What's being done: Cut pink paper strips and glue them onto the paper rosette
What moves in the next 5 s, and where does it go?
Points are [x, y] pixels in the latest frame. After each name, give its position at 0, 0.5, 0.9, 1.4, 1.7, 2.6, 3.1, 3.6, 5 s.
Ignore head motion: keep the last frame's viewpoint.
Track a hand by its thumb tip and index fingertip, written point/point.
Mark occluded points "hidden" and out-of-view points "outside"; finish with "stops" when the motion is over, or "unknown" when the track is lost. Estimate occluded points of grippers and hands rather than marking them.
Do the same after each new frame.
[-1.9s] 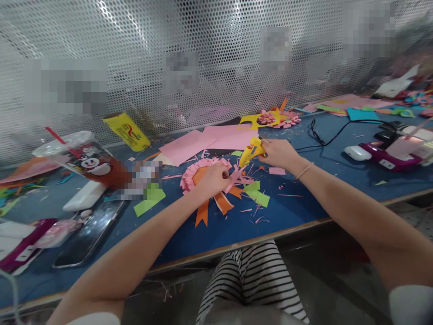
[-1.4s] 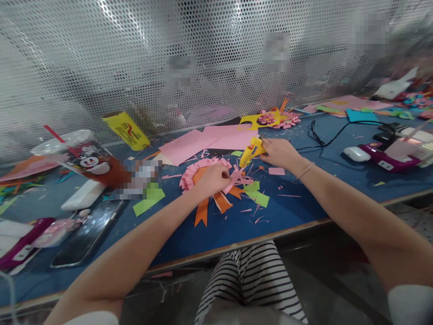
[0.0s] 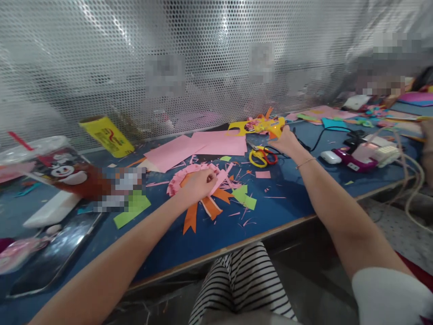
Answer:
yellow glue gun: [274, 127] [295, 135] [313, 142] stops
pink and orange paper rosette: [191, 182] [191, 182] [191, 182] [191, 182] [198, 181] [198, 181] [182, 163] [168, 159] [191, 179]
pink paper strip: [219, 180] [203, 169] [188, 163] [187, 163] [203, 170] [207, 169] [218, 152] [199, 181] [220, 149]
left hand: [214, 179]/[211, 185] [203, 166]/[198, 171] [186, 169]/[185, 173] [186, 170]/[184, 172] [179, 174]/[175, 174] [186, 181]/[181, 175] [169, 170]/[161, 166] [155, 164]/[147, 157] [177, 177]/[177, 165]

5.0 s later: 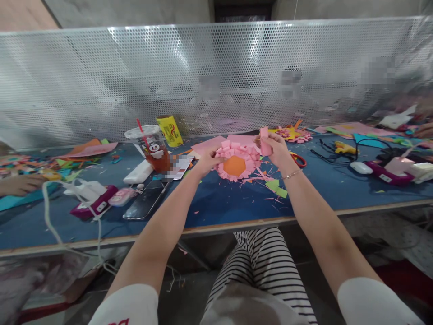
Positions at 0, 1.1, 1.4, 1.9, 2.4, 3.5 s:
pink and orange paper rosette: [235, 164] [232, 156] [233, 155] [236, 155] [214, 132] [241, 141]
pink paper strip: [265, 142] [264, 144] [263, 143] [267, 140] [246, 160] hidden
left hand: [228, 160]/[227, 151] [222, 153]/[221, 145] [223, 153]/[219, 148] [226, 157]/[220, 153] [206, 140]/[201, 144] [233, 154]/[227, 148]
right hand: [262, 138]/[263, 137] [259, 140]/[263, 140] [260, 139]/[262, 140] [264, 136]/[266, 138] [241, 155]/[243, 156] [244, 152]/[242, 151]

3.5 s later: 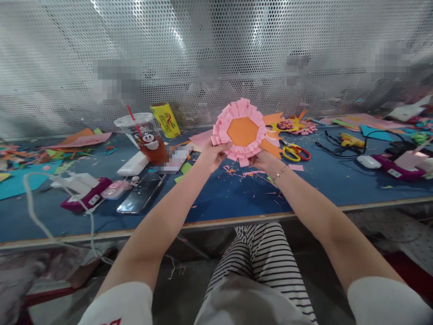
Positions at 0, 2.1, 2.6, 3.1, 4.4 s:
left hand: [234, 145]/[227, 138] [234, 153]/[222, 134] [237, 149]/[226, 127] [238, 152]/[225, 135] [240, 151]/[225, 140]

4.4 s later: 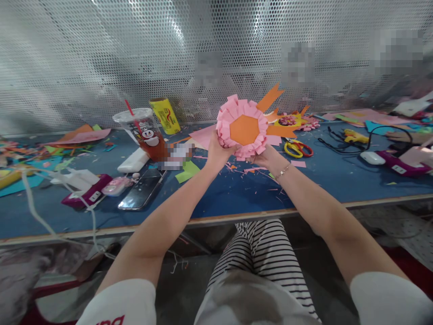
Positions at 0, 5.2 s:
pink and orange paper rosette: [244, 130] [234, 134]
left hand: [241, 147]/[226, 135] [228, 137]/[218, 131]
right hand: [251, 139]/[241, 135] [241, 155]/[238, 147]

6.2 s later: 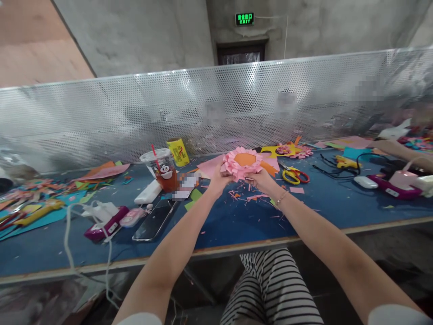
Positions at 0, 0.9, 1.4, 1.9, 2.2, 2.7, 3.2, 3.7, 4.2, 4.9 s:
pink and orange paper rosette: [244, 161] [241, 161] [233, 174] [233, 186] [236, 183] [238, 181] [237, 173] [247, 181] [247, 181] [234, 165]
left hand: [237, 178]/[227, 160] [234, 174]/[223, 165] [236, 172]/[232, 167] unknown
right hand: [245, 175]/[245, 168] [240, 182]/[239, 172] [243, 181]/[237, 175] [248, 181]/[236, 178] [248, 180]/[237, 177] [250, 178]/[238, 175] [260, 164]/[262, 147] [249, 170]/[248, 163] [253, 164]/[257, 169] [258, 158]/[251, 172]

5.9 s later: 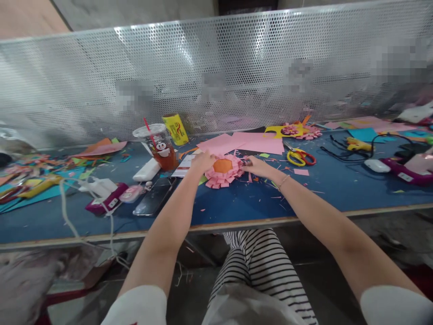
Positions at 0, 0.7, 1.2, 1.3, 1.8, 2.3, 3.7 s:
pink and orange paper rosette: [223, 167] [232, 155] [243, 155] [245, 155] [257, 155] [259, 163] [251, 171]
right hand: [241, 169]/[244, 161] [250, 154]/[251, 144] unknown

